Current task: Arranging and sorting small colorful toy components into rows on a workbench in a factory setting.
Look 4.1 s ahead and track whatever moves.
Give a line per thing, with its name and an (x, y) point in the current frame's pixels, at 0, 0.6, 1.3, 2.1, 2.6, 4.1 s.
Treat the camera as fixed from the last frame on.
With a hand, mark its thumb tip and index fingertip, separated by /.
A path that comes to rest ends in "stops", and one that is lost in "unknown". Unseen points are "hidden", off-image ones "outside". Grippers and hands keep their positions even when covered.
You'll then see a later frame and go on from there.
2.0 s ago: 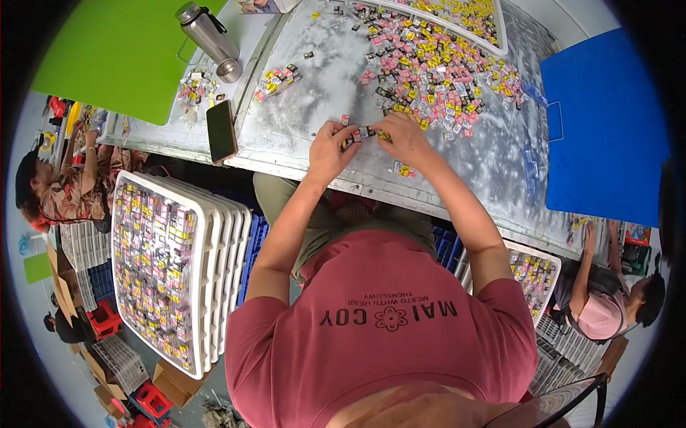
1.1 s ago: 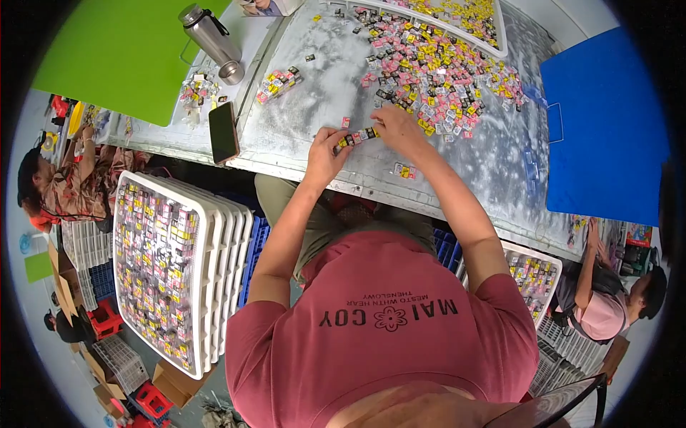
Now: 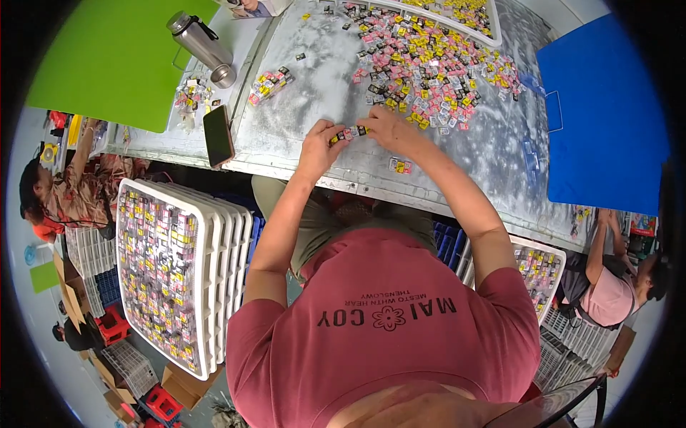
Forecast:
long row of colorful toy pieces: (348, 134) (399, 178) (394, 172) (394, 171) (414, 168) (291, 120)
short row of toy pieces in clear packet: (400, 166) (400, 166) (400, 166) (398, 159) (421, 160) (283, 113)
left hand: (345, 141)/(343, 126) (390, 182)/(391, 168) (378, 177)/(378, 165) (381, 203)/(390, 173) (402, 207)/(412, 173) (351, 127)/(357, 108)
right hand: (369, 136)/(360, 125) (415, 184)/(410, 171) (411, 184)/(414, 173) (413, 188)/(415, 179) (414, 203)/(418, 172) (418, 189)/(419, 184)

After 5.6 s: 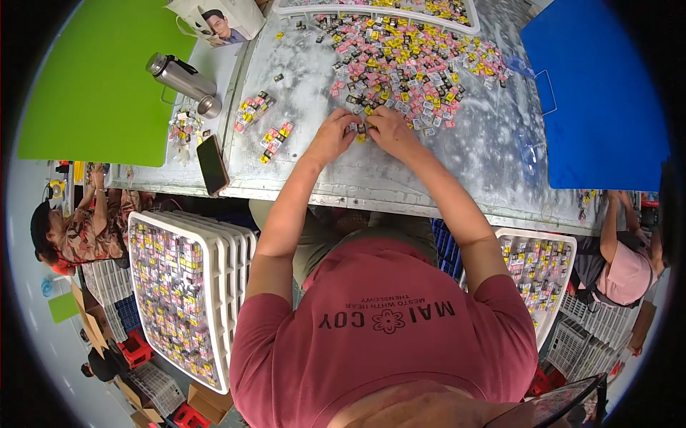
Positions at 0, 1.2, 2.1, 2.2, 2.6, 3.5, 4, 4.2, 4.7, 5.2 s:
short row of gray, black and yellow toy pieces: (359, 128) (411, 169) stops
long row of colorful toy pieces: hidden hidden hidden hidden (354, 155) (347, 143) (355, 140) (362, 140) (364, 141) (370, 139)
left hand: (352, 133)/(359, 120) (400, 174)/(406, 165) (379, 152)/(390, 140) (376, 154)/(385, 140) (357, 156)/(356, 138) (350, 147)/(348, 134) (355, 149)/(362, 136) (358, 151)/(362, 137) (359, 151)/(362, 139) (362, 154)/(371, 140)
right hand: (370, 131)/(367, 122) (414, 178)/(417, 173) (407, 143)/(406, 133) (404, 139)/(403, 129) (359, 122)/(354, 110) (380, 133)/(374, 127) (376, 140)/(373, 126) (383, 145)/(380, 129) (385, 136)/(383, 125) (394, 145)/(394, 135)

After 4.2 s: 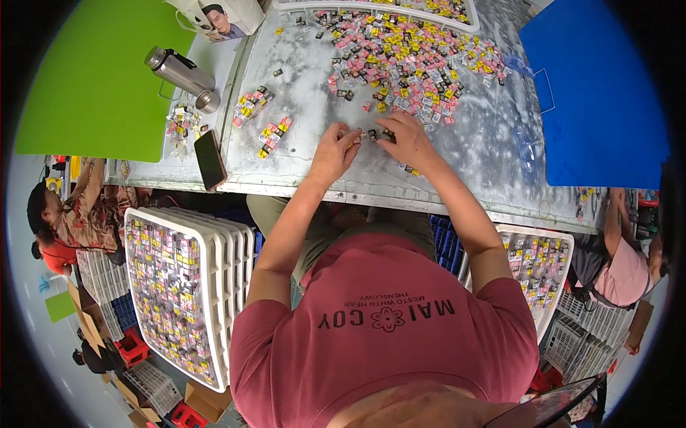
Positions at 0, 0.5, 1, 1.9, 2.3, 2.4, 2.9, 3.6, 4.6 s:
left hand: (357, 146)/(361, 132) (358, 147)/(361, 135) (361, 150)/(370, 136) (358, 149)/(361, 132) (369, 153)/(370, 129) (369, 151)/(370, 129) (372, 154)/(379, 140) (360, 150)/(358, 128) (352, 143)/(356, 129)
right hand: (382, 140)/(379, 124) (384, 132)/(382, 120) (393, 141)/(393, 131) (399, 118)/(396, 107) (391, 111)/(393, 105) (392, 110)/(393, 105) (394, 113)/(394, 105) (397, 130)/(396, 122) (383, 140)/(378, 130)

